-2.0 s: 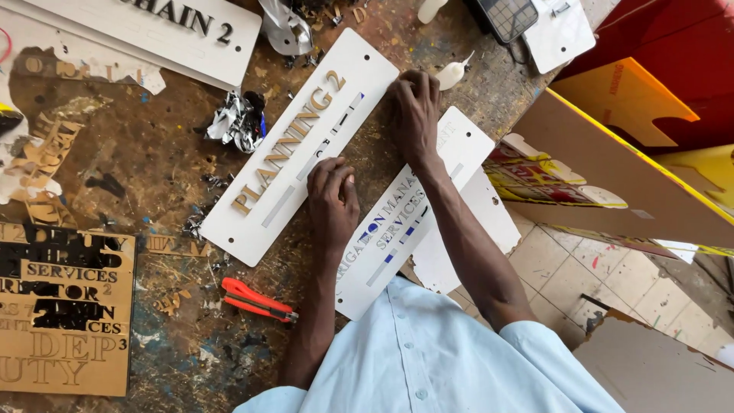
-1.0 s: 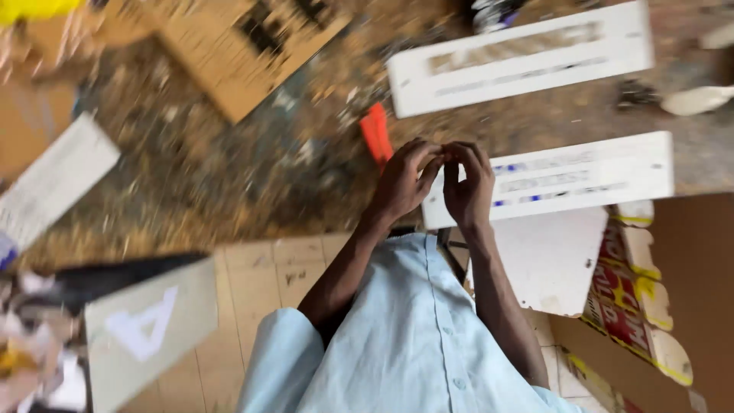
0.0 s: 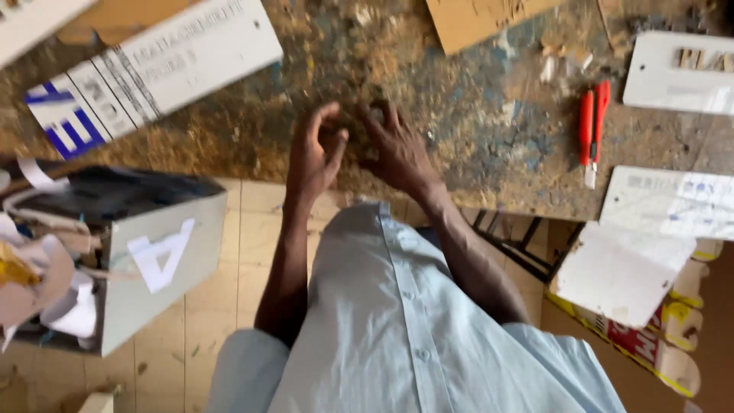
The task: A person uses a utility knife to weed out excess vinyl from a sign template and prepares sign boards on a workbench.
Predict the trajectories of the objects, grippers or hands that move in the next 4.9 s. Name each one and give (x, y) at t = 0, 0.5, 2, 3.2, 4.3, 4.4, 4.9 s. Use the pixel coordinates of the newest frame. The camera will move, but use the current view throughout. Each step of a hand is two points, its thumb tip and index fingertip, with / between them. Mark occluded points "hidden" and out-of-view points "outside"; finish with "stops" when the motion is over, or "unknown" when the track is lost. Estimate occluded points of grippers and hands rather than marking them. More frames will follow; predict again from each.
small bunch of dark cut-out letters: hidden (376, 112) (402, 120) (390, 94) (574, 181) (631, 172) (648, 142)
left hand: (345, 132)/(336, 106) (356, 106)/(350, 81) (399, 104)/(403, 83) (361, 47)/(365, 52) (600, 163)/(604, 158) (625, 166)/(625, 162) (631, 153)/(634, 137)
right hand: (364, 162)/(355, 107) (383, 121)/(372, 115) (400, 93)/(386, 92) (397, 68)/(383, 65) (598, 168)/(591, 159) (635, 155)/(636, 150) (644, 144)/(671, 118)

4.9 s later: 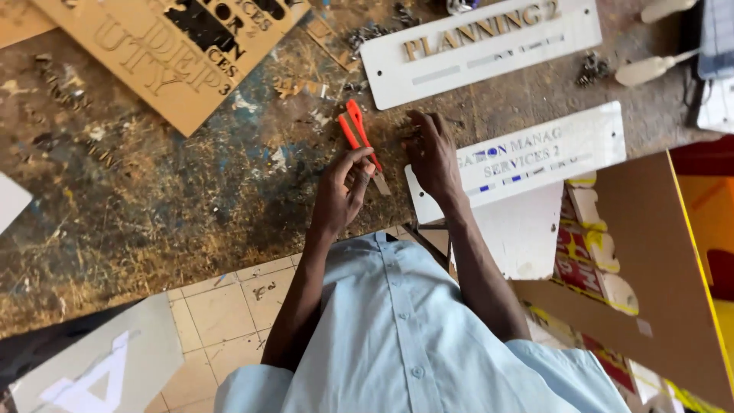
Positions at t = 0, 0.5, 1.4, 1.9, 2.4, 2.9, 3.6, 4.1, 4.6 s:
large bunch of dark and brown cut-out letters: hidden hidden hidden hidden (49, 160) (77, 162) (95, 167) (75, 152) (99, 129)
left hand: (371, 168)/(373, 150) (360, 157)/(359, 146) (310, 173)/(317, 164) (70, 198)/(77, 185) (41, 166)/(37, 149) (71, 150)/(73, 149) (76, 168)/(79, 154) (30, 121)/(7, 98) (74, 107)/(55, 88)
right hand: (407, 142)/(408, 116) (436, 141)/(425, 115) (408, 147)/(403, 127) (114, 186)/(98, 166) (96, 166)/(83, 157) (80, 164)/(76, 150) (108, 140)/(85, 147) (95, 129)/(78, 135) (117, 106)/(101, 109)

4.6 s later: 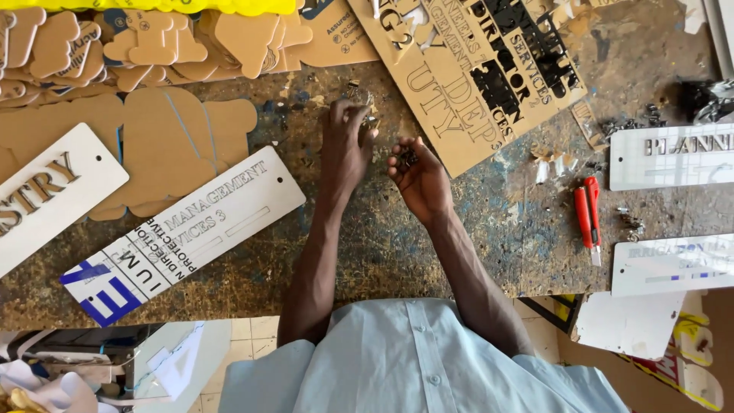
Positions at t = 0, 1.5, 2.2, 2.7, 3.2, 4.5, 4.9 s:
large bunch of dark and brown cut-out letters: (406, 158) (405, 173) (408, 169) (404, 167) (399, 162) (514, 248) (700, 239)
left hand: (373, 131)/(369, 113) (387, 158)/(386, 145) (397, 161)/(402, 148) (364, 113)/(355, 105) (356, 94)/(349, 71) (571, 246)/(573, 246) (717, 275)/(708, 269)
right hand: (420, 141)/(402, 139) (422, 156)/(402, 153) (424, 150)/(403, 148) (413, 144)/(394, 145) (408, 139)/(389, 139) (524, 231)/(524, 225) (713, 230)/(702, 231)

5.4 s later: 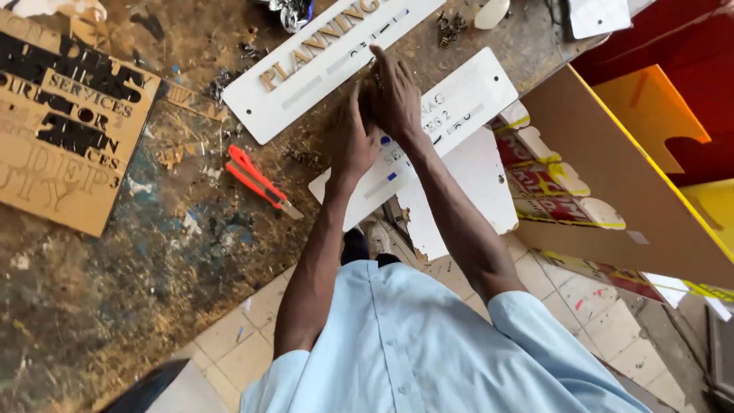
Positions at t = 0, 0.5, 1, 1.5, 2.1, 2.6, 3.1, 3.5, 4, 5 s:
left hand: (375, 121)/(358, 82) (378, 116)/(356, 77) (374, 112)/(365, 86) (374, 110)/(370, 89) (371, 109)/(361, 76) (360, 109)/(360, 74) (361, 108)/(350, 72) (360, 107)/(356, 75) (353, 108)/(355, 81) (369, 94)/(359, 79)
right hand: (372, 76)/(373, 47) (395, 55)/(379, 28) (398, 34)/(405, 4) (425, 24)/outside (377, 87)/(378, 61) (408, 94)/(401, 66) (380, 93)/(363, 59) (404, 99)/(392, 77) (401, 68)/(392, 64) (409, 61)/(402, 63)

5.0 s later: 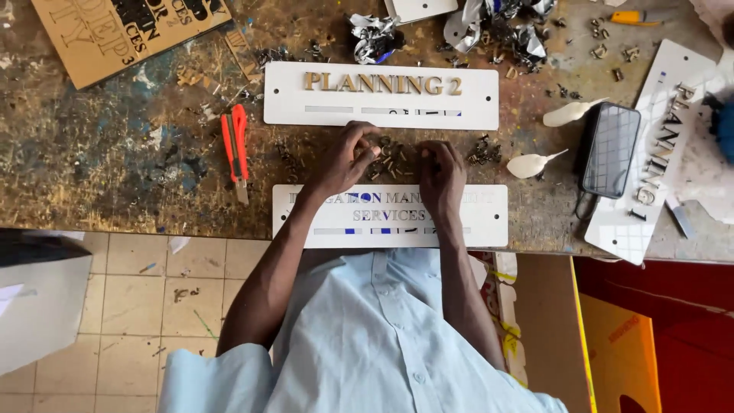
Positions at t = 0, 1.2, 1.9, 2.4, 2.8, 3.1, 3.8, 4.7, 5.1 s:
left hand: (377, 150)/(379, 133) (390, 140)/(386, 126) (399, 150)/(378, 123) (394, 150)/(378, 126) (396, 144)/(380, 124) (396, 150)/(380, 126) (395, 142)/(377, 126) (373, 133)/(367, 119) (367, 131)/(367, 117)
right hand: (426, 148)/(418, 146) (428, 154)/(417, 152) (432, 162)/(421, 157) (429, 182)/(419, 175) (422, 183)/(414, 167) (419, 188)/(413, 169) (433, 178)/(414, 151) (413, 155)/(406, 148) (373, 157)/(369, 147)

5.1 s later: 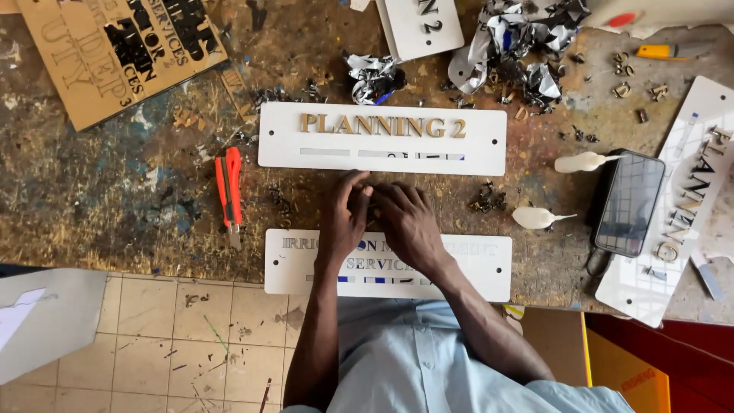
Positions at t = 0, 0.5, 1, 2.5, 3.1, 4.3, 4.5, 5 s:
white PLANNING 2 sign board: (382, 139) (382, 139) (382, 137) (415, 152) stops
left hand: (368, 187)/(369, 170) (370, 185)/(371, 169) (313, 135)/(292, 111) (339, 155)/(321, 129) (339, 156)/(322, 131) (342, 157)/(326, 135) (344, 155)/(324, 135) (335, 155)/(322, 132)
right hand: (374, 210)/(370, 199) (383, 205)/(380, 200) (319, 136)/(313, 128) (339, 132)/(339, 143) (341, 131)/(337, 141) (330, 152)/(322, 134) (330, 151)/(324, 134) (345, 140)/(335, 136)

